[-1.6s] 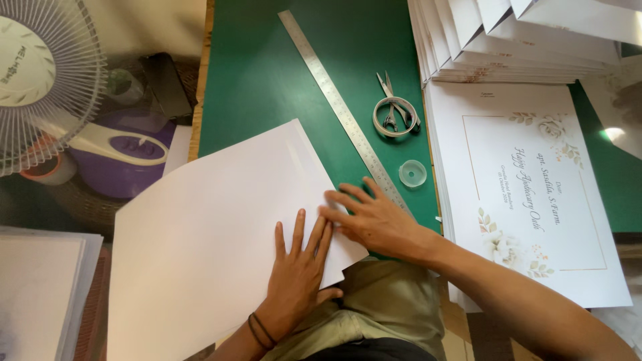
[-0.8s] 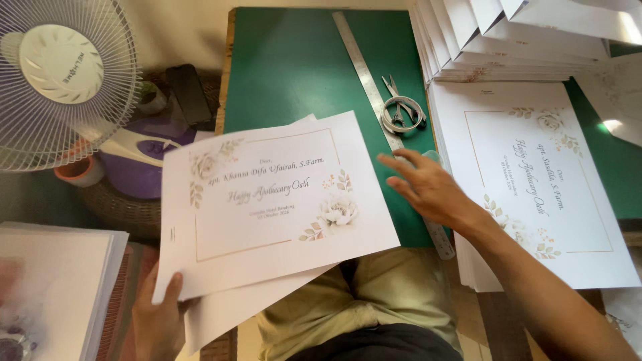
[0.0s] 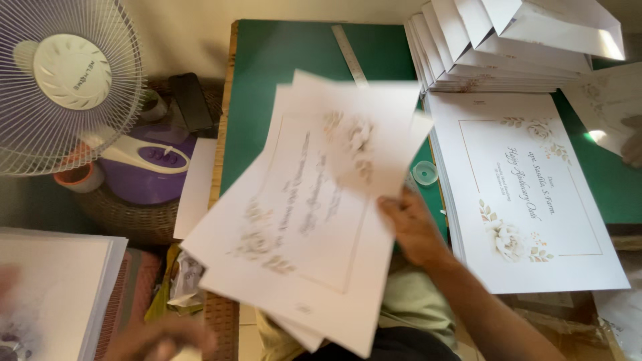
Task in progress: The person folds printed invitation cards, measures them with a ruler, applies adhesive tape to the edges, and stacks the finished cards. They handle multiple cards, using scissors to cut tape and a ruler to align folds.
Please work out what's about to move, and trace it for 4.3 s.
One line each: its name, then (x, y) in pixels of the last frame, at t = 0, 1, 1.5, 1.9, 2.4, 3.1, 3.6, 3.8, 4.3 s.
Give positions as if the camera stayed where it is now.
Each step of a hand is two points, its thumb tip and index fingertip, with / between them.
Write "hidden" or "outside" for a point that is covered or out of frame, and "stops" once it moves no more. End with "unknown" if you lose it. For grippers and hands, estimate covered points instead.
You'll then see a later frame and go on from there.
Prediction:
printed floral invitation card sheets: (309, 206) (368, 227) (382, 222) (375, 257) (382, 273) (370, 271) (375, 267) (380, 264) (377, 267)
left hand: (181, 323)/(190, 309) (209, 215)/(183, 163) (241, 218)/(246, 198) (251, 220)/(218, 182) (181, 214)/(221, 216) (189, 189)/(225, 207) (190, 197)/(220, 193) (199, 200)/(225, 187) (189, 212)/(207, 191)
right hand: (380, 201)/(375, 195) (587, 158)/(542, 163) (569, 161)/(535, 154) (574, 180)/(539, 201) (605, 179)/(540, 189) (574, 184)/(528, 188) (581, 179)/(542, 186) (583, 180)/(543, 179) (582, 176)/(545, 178)

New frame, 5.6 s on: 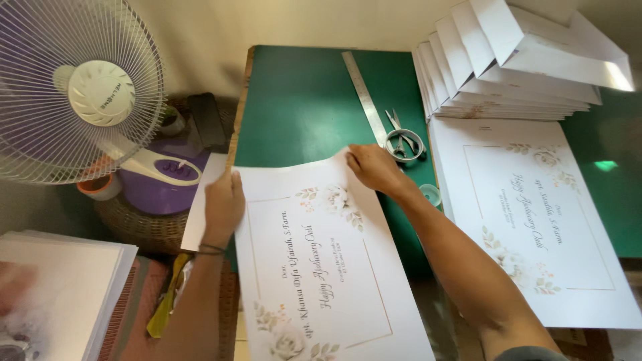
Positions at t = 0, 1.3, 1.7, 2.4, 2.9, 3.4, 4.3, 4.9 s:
printed floral invitation card sheets: (321, 269) (341, 257) (339, 263) (337, 252) stops
left hand: (235, 171)/(237, 186) (273, 186)/(263, 169) (270, 194)/(252, 177) (279, 199)/(259, 179) stops
right hand: (346, 150)/(354, 155) (344, 161)/(349, 159) (311, 193)/(303, 186) (248, 157)/(249, 158) (259, 169)/(264, 166) (255, 160)/(259, 161) (258, 165)/(261, 166) (252, 158)/(245, 155)

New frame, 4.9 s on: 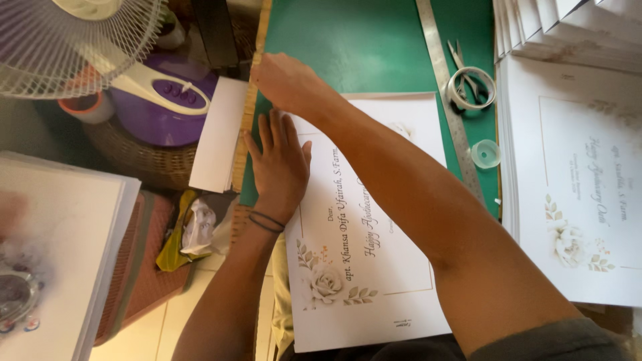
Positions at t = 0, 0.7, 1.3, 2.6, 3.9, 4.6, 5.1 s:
left hand: (309, 143)/(283, 114) (308, 142)/(283, 114) (308, 143)/(284, 114) (308, 141)/(284, 112) (304, 138)/(278, 113) (299, 136)/(278, 108) (303, 124)/(293, 93)
right hand: (274, 87)/(265, 81) (282, 101)/(284, 101) (284, 100)/(286, 101) (283, 97)/(285, 95) (608, 146)/(624, 133) (370, 131)/(370, 100) (312, 122)/(313, 110)

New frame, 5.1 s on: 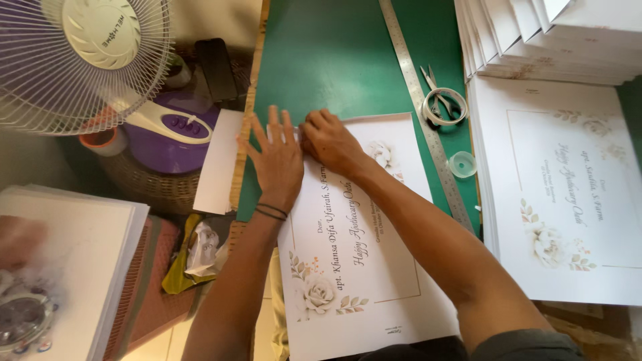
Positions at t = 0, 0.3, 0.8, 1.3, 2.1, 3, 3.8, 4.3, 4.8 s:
printed floral invitation card sheets: (356, 233) (355, 228) (350, 236) (331, 93) (345, 219) (346, 218) (348, 223) (348, 212) (344, 216)
left hand: (294, 144)/(284, 117) (286, 151)/(276, 128) (293, 155)/(260, 130) (241, 133)/(264, 121) (278, 144)/(265, 131) (289, 145)/(275, 125) (281, 160)/(257, 140) (293, 160)/(259, 138) (295, 156)/(258, 134)
right hand: (302, 141)/(303, 130) (364, 124)/(369, 125) (331, 151)/(337, 124) (351, 192)/(338, 181) (318, 106)/(315, 92) (336, 126)/(338, 119) (264, 127)/(261, 124) (251, 112)/(252, 111) (257, 121)/(260, 119)

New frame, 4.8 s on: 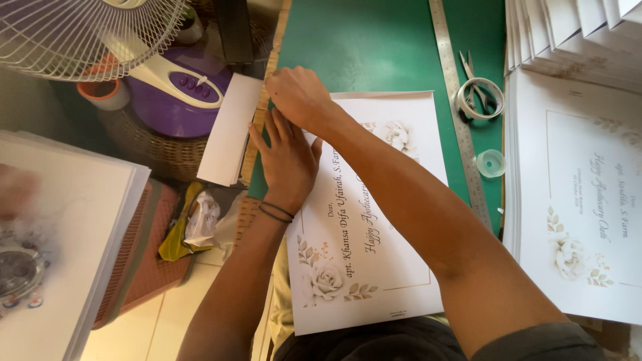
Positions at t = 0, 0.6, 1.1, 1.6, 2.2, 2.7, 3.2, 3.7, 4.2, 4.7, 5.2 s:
right hand: (282, 97)/(285, 95) (284, 98)/(287, 92) (291, 98)/(272, 92) (284, 96)/(290, 97) (295, 101)/(283, 94) (289, 100)/(294, 102) (286, 98)/(286, 88) (291, 100)/(292, 100) (286, 101)/(282, 92) (285, 100)/(280, 88) (281, 102)/(292, 92)

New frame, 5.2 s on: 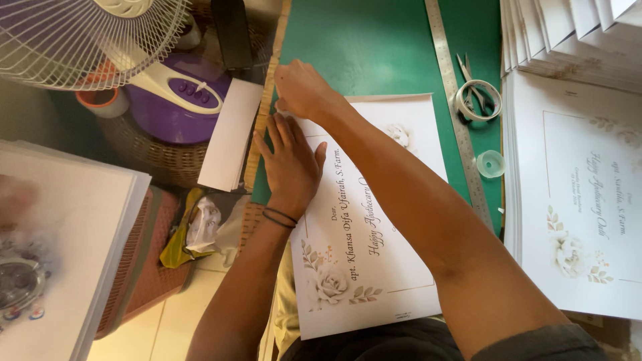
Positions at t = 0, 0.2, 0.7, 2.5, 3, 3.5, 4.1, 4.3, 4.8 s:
printed floral invitation card sheets: (366, 210) (366, 209) (367, 210) (364, 214) (361, 214) (360, 221) (362, 221) (363, 220) (354, 201)
long steel ruler: (455, 108) (455, 108) (455, 108) (455, 108) (455, 108) (455, 108) (455, 108) (455, 108) (428, 133)
left hand: (324, 142)/(288, 117) (325, 143)/(288, 118) (325, 142)/(289, 117) (314, 139)/(282, 115) (307, 139)/(279, 113) (298, 121)/(286, 95) (325, 157)/(298, 125) (365, 238)/(347, 188) (351, 312)/(376, 252)

